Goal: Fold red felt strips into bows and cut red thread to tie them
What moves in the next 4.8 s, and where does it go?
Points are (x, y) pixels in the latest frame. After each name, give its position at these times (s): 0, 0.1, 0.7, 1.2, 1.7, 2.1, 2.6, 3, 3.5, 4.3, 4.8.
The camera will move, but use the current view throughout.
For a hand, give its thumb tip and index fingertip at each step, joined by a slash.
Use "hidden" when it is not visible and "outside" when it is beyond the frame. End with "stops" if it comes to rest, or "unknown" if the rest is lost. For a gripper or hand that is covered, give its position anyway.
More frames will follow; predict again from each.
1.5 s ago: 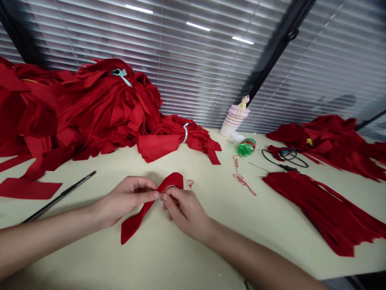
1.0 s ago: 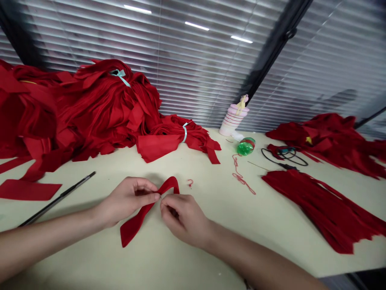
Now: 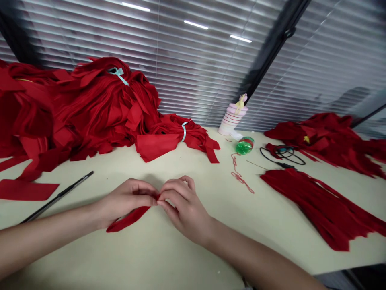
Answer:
red felt strip: (151, 201) (153, 199) (152, 202) (156, 206) (156, 213) (160, 216) (162, 194) (169, 179) (164, 198) (163, 206) (164, 206)
left hand: (160, 200)/(164, 203) (159, 202)/(164, 204) (159, 207)/(163, 209) (158, 210)/(159, 206) (158, 216)/(160, 209) (155, 220)/(160, 214) (151, 192)/(152, 174) (159, 206)/(159, 208) (149, 168)/(151, 176) (152, 171)/(148, 180) (151, 166)/(146, 179)
right hand: (163, 199)/(162, 202) (163, 198)/(163, 203) (163, 203)/(162, 208) (163, 205)/(165, 209) (161, 212)/(165, 214) (159, 212)/(167, 206) (161, 192)/(163, 195) (171, 177)/(172, 181) (162, 196)/(163, 194) (160, 204)/(163, 207) (157, 202)/(165, 210)

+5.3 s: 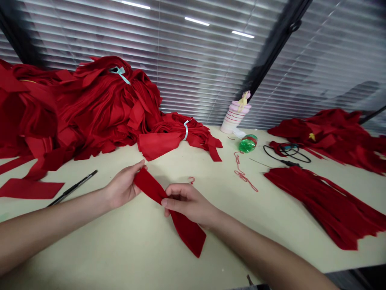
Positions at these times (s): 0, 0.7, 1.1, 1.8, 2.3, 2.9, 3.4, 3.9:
red felt strip: (167, 203) (167, 205) (172, 198) (164, 201) (161, 193) (151, 180) (149, 173) (156, 178)
left hand: (146, 162)/(149, 169) (153, 184)/(151, 186) (148, 170)/(145, 173) (161, 181)/(152, 198) (163, 193)/(162, 199) (153, 173)/(146, 181) (151, 165)/(145, 173) (157, 173)/(152, 181)
right hand: (161, 200)/(169, 206) (160, 204)/(167, 206) (165, 198)/(173, 200) (160, 199)/(159, 203) (164, 200)/(168, 206) (166, 198)/(173, 206) (164, 196)/(166, 204) (161, 189)/(171, 202)

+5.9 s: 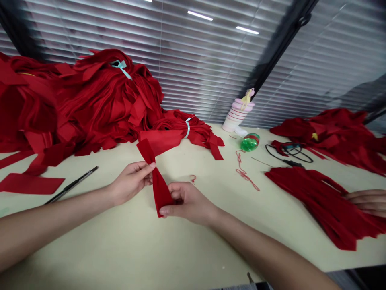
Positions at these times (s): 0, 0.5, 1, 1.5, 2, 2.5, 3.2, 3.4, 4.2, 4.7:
red felt strip: (155, 173) (153, 172) (157, 184) (161, 184) (160, 189) (163, 193) (165, 196) (167, 199) (169, 209) (172, 182)
left hand: (157, 165)/(156, 173) (155, 164)/(156, 170) (161, 176)/(156, 186) (162, 179)/(157, 189) (162, 187)/(157, 194) (161, 181)/(160, 186) (162, 186)/(162, 188) (162, 187)/(161, 189) (145, 156)/(148, 165) (167, 198)/(161, 202)
right hand: (160, 215)/(162, 203) (160, 204)/(169, 214) (161, 190)/(168, 198) (163, 194)/(170, 197) (162, 198)/(170, 200) (164, 196)/(171, 198) (163, 195)/(172, 198) (165, 199)/(172, 199) (167, 207)/(174, 205) (172, 178)/(178, 185)

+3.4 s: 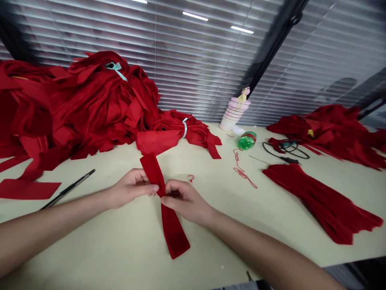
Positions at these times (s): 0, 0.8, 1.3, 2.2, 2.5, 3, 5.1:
red felt strip: (164, 200) (167, 210) (169, 183) (170, 183) (165, 202) (169, 179) (148, 184)
left hand: (159, 188)/(158, 190) (142, 157)/(146, 166) (164, 199)/(158, 203) (158, 193)/(153, 197) (158, 207)/(166, 206) (160, 210)/(172, 187) (161, 222)/(174, 206)
right hand: (163, 200)/(170, 200) (164, 208)/(172, 206) (169, 178)/(175, 185) (170, 179)/(174, 185) (178, 176)/(180, 180) (191, 175)/(190, 173) unknown

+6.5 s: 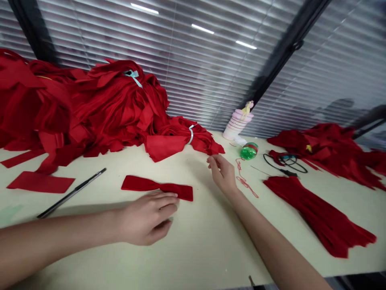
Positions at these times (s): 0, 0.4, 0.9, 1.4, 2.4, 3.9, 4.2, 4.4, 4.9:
long red thread: (244, 181) (244, 181) (244, 181) (244, 181) (201, 213) (229, 177) (227, 178) (208, 181) (192, 209)
left hand: (169, 222)/(180, 211) (168, 221)/(181, 210) (167, 215)/(183, 201) (163, 205)/(169, 182) (170, 220)/(185, 208) (108, 220)/(117, 204) unknown
right hand: (212, 158)/(209, 162) (242, 203)/(240, 198) (306, 282)/(282, 248) unknown

